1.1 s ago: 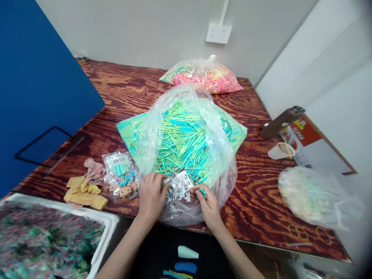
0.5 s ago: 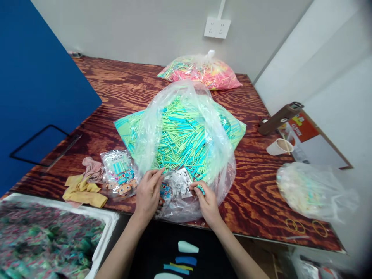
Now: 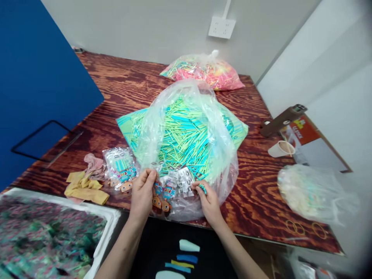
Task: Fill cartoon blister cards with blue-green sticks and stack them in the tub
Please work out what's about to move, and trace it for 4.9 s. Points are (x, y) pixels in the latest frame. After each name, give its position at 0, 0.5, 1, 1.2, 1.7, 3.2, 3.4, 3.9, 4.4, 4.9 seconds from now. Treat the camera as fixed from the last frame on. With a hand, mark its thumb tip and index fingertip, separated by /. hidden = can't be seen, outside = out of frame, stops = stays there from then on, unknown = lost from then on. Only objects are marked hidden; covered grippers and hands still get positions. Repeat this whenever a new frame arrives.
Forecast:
cartoon blister card: (164, 196) (163, 198) (162, 202) (162, 198) (168, 199) (168, 197) (174, 193) (164, 195) (170, 200) (168, 203)
bunch of blue-green sticks: (203, 188) (214, 168) (208, 162) (205, 159) (198, 152) (174, 183) (177, 180) (165, 184) (174, 191) (172, 194)
single blue-green stick: hidden hidden hidden hidden hidden hidden hidden hidden (201, 165) (185, 176)
left hand: (156, 171)/(155, 178) (159, 178)/(161, 184) (162, 180)/(164, 186) (163, 181)/(166, 186) (172, 179)/(174, 183) (173, 179)/(175, 177) (173, 176)/(174, 173) (160, 178)/(160, 174) (171, 184)/(174, 180) (169, 181)/(173, 181)
right hand: (197, 187)/(193, 186) (208, 167)/(205, 168) (197, 161)/(195, 164) (197, 159)/(195, 162) (196, 144)/(194, 147) (182, 165)/(177, 165) (190, 161)/(186, 160) (198, 182)/(191, 182) (201, 170)/(208, 158) (186, 173)/(189, 171)

